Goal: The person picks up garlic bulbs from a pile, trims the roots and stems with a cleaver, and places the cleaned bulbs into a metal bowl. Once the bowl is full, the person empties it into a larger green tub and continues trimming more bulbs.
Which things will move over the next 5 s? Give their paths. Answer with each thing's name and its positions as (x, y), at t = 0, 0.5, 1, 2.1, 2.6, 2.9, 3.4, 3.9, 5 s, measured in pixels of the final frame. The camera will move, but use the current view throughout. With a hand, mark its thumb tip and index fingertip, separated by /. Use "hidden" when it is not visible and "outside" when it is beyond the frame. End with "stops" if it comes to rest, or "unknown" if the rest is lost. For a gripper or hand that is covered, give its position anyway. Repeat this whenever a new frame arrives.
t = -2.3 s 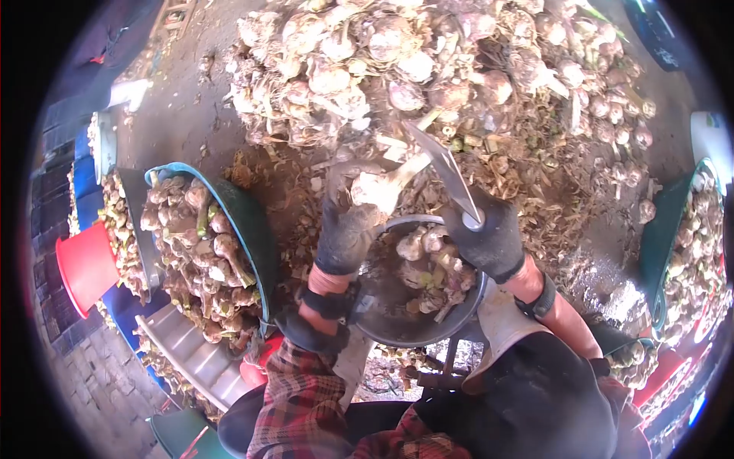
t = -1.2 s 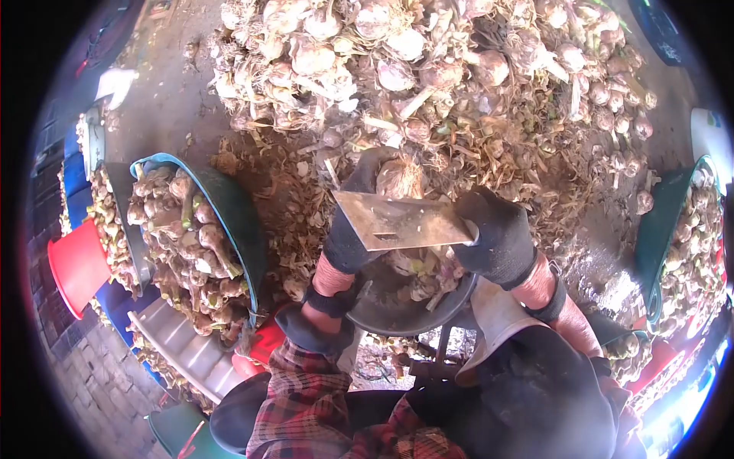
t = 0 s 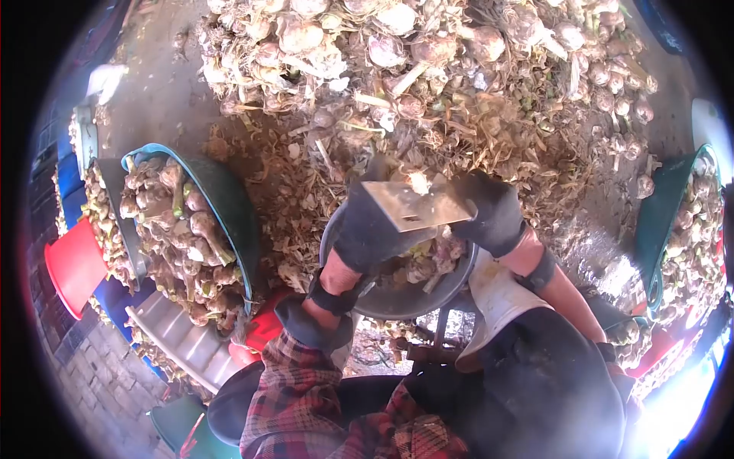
metal cleaver: (420, 205) (429, 185) (434, 169) (382, 184) (416, 201) (465, 136) (457, 145) (452, 165) (474, 141)
garlic bulb with stem: (415, 182) (391, 199) (339, 167) hidden hidden hidden hidden hidden hidden
garlic bulb with stem: hidden hidden hidden (377, 144) (409, 171) (391, 182) (424, 186) (379, 165) (414, 292)
left hand: (421, 229)/(417, 189) (416, 231)/(400, 187) (350, 176)/(357, 156) (346, 174)/(372, 121) (405, 214)/(405, 185) (422, 209)/(395, 158) (446, 220)/(425, 159) (385, 168)/(381, 137) (392, 111)/(390, 106)
right hand: (452, 219)/(453, 195) (462, 209)/(466, 197) (454, 198)/(465, 191) (440, 198)/(446, 180) (445, 200)/(451, 179) (481, 170)/(486, 168) (481, 172)/(487, 171) (440, 176)/(447, 169) (476, 178)/(484, 181)

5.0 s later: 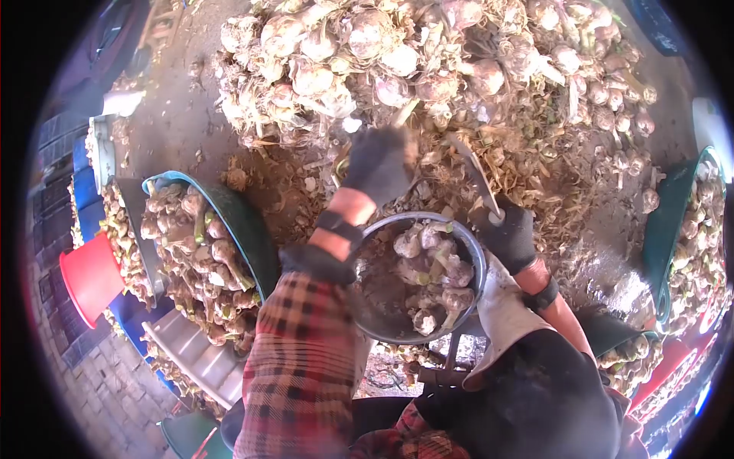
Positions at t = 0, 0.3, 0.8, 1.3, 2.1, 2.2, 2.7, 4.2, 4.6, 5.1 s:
metal cleaver: (477, 174) (477, 177) (476, 177) (469, 178) (472, 180) (478, 181) (469, 177) (380, 223) (458, 169) (455, 191)
brown garlic with dry husk: (406, 149) (349, 150) (368, 140) (318, 199) (230, 245) (134, 292) hidden hidden hidden hidden
garlic bulb with stem: hidden hidden hidden hidden hidden hidden hidden (385, 187) (393, 232) (380, 202)
left hand: (400, 149)/(398, 144) (369, 163)/(356, 143) (373, 159)/(371, 154) (324, 205)/(320, 194) (240, 260)/(228, 237) (146, 313)/(132, 291) (224, 415)/(212, 400) (391, 230)/(386, 205) (416, 240)/(400, 209) (381, 209)/(385, 201)
right hand: (480, 211)/(488, 213) (475, 211)/(482, 211) (474, 210)/(480, 210) (467, 214)/(477, 213) (470, 217)/(477, 214) (468, 215)/(475, 212) (464, 221)/(473, 215) (432, 231)/(435, 214) (481, 196)/(488, 195) (441, 202)/(449, 199)

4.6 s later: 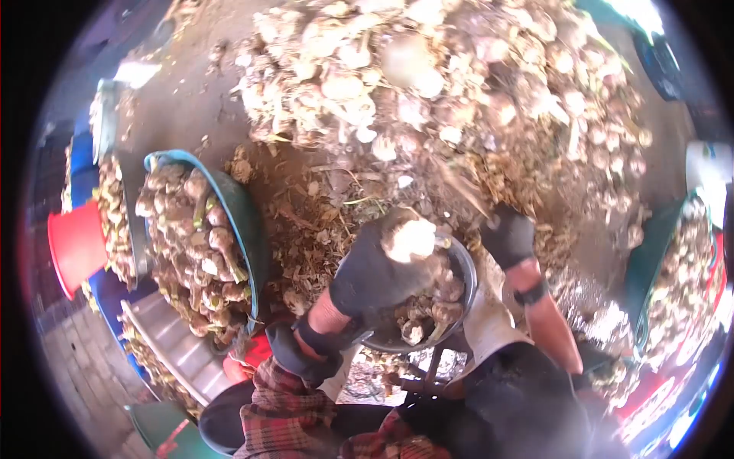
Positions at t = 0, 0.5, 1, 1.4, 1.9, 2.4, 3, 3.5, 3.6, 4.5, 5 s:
metal cleaver: (463, 189) (463, 209) (426, 104) (490, 123) (408, 227) (422, 251) (416, 257) (492, 181) (490, 176) (529, 90) (491, 169)
garlic bulb with stem: (408, 238) (398, 209) (401, 256) hidden hidden hidden hidden hidden hidden hidden hidden
garlic bulb with stem: hidden hidden hidden hidden (410, 188) (416, 215) (419, 219) (379, 207) (376, 182) hidden hidden
left hand: (430, 247)/(417, 217) (399, 215)/(403, 208) (409, 284)/(409, 249) (449, 215)/(441, 148) (409, 243)/(400, 200) (425, 269)/(433, 236) (422, 267)/(429, 236) (394, 211)/(377, 185) (387, 188)/(370, 168) (468, 236)/(445, 178) (436, 214)/(397, 155)
right hand: (482, 216)/(488, 216) (449, 217)/(457, 215) (452, 120)/(469, 112) (447, 191)/(455, 174) (460, 241)/(472, 224) (451, 251)/(458, 232) (453, 262)/(457, 238) (493, 205)/(499, 207) (482, 206)/(487, 210) (527, 104)/(543, 104) (478, 214)/(485, 201)

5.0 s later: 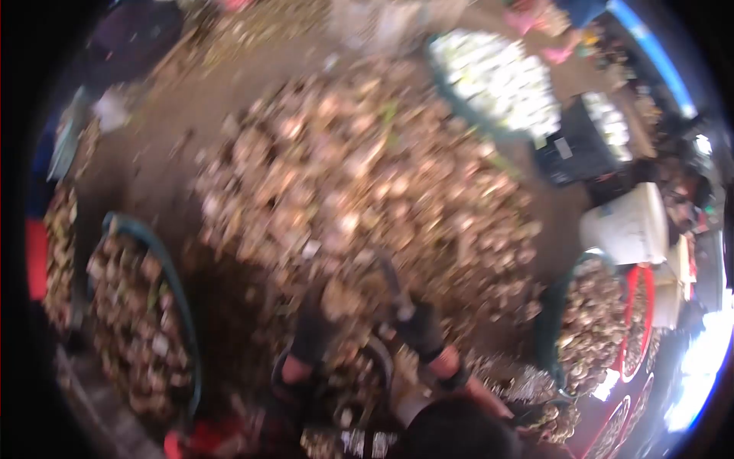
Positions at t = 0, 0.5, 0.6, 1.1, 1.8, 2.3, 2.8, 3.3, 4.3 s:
metal cleaver: (393, 282) (334, 322) (336, 329) (343, 329) (391, 293) (392, 288) (420, 228) (411, 242) (340, 340)
garlic bulb with stem: (341, 298) (342, 296) (343, 302) (345, 308) (318, 298) (368, 338) (381, 361) (381, 361) hidden
garlic bulb with stem: hidden hidden hidden hidden hidden hidden (398, 234) (384, 268) (345, 312)
left hand: (357, 315)/(331, 274) (348, 320)/(329, 282) (343, 325)/(331, 291) (360, 341)/(346, 310) (333, 303)/(327, 287) (374, 347)/(374, 326) (365, 325)/(362, 307) (355, 285)/(369, 297) (330, 347)/(328, 325)
right hand: (386, 313)/(390, 304) (371, 330)/(381, 318) (371, 334)/(379, 321) (371, 337)/(377, 324) (388, 316)/(391, 318) (392, 301)/(399, 301) (405, 245)/(418, 239) (385, 280)/(396, 264) (376, 343)/(378, 326)

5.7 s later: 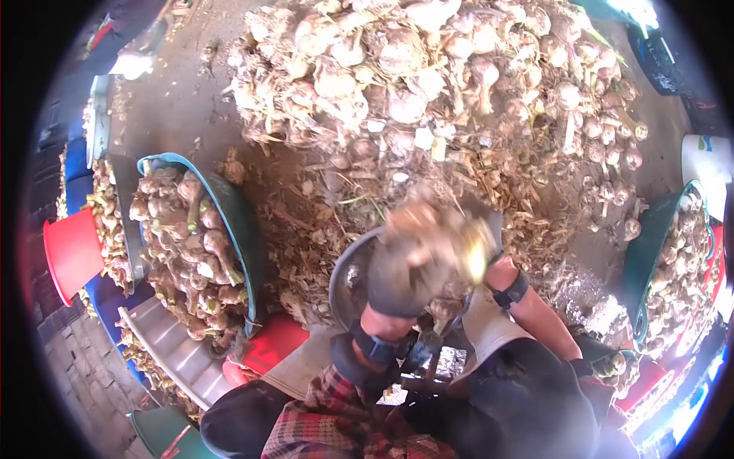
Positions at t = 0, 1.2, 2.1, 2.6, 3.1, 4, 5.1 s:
metal cleaver: hidden (430, 215) (440, 225) (461, 177) (460, 135) (404, 219) (444, 193)
garlic bulb with stem: hidden (431, 176) (434, 196) (381, 190) (421, 289) hidden hidden
garlic bulb with stem: hidden hidden hidden hidden hidden (410, 193) (406, 225)
left hand: (401, 236)/(426, 214) (441, 210)/(422, 156) (442, 241)/(441, 196) (377, 196)/(386, 170) (415, 280)/(413, 255) (428, 231)/(415, 189) (414, 240)/(423, 210)
right hand: (448, 218)/(456, 217) (471, 232)/(483, 221) (472, 234)/(482, 222) (467, 207)/(471, 208) (474, 167)/(483, 157) (443, 237)/(459, 219) (449, 224)/(456, 220)

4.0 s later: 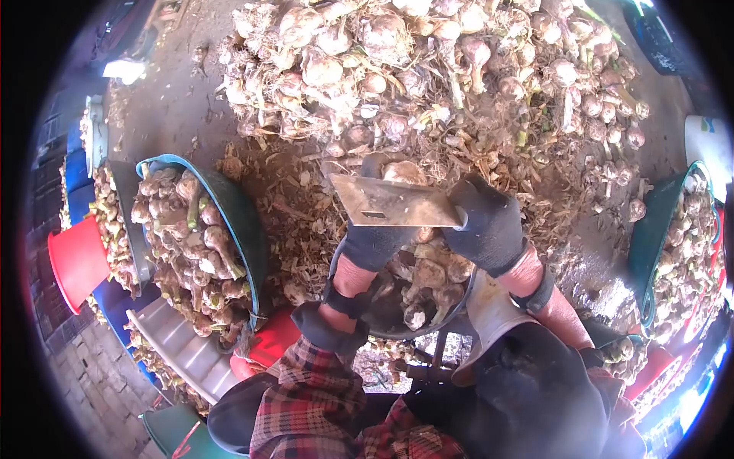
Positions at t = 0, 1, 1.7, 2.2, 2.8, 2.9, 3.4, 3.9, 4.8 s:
metal cleaver: (397, 203) (439, 176) (441, 177) (467, 159) (401, 220) (409, 216) (403, 220) (435, 176) (405, 213)
garlic bulb with stem: (404, 177) (399, 209) (371, 285) (371, 285) hidden hidden hidden hidden hidden
garlic bulb with stem: hidden hidden (321, 69) (370, 155) (401, 177) (402, 182) (401, 181) (420, 230) (411, 309)
left hand: (423, 215)/(406, 172) (406, 223)/(415, 193) (320, 87)/(319, 53) (385, 162)/(356, 123) (401, 206)/(398, 169) (419, 220)/(411, 181) (392, 204)/(392, 177) (435, 250)/(428, 200) (341, 286)/(367, 236)
right hand: (438, 220)/(453, 201) (445, 207)/(453, 203) (451, 199)/(458, 201) (467, 192)/(477, 195) (449, 218)/(458, 200) (445, 223)/(457, 199) (448, 227)/(455, 208) (460, 204)/(466, 196) (429, 229)/(435, 220)

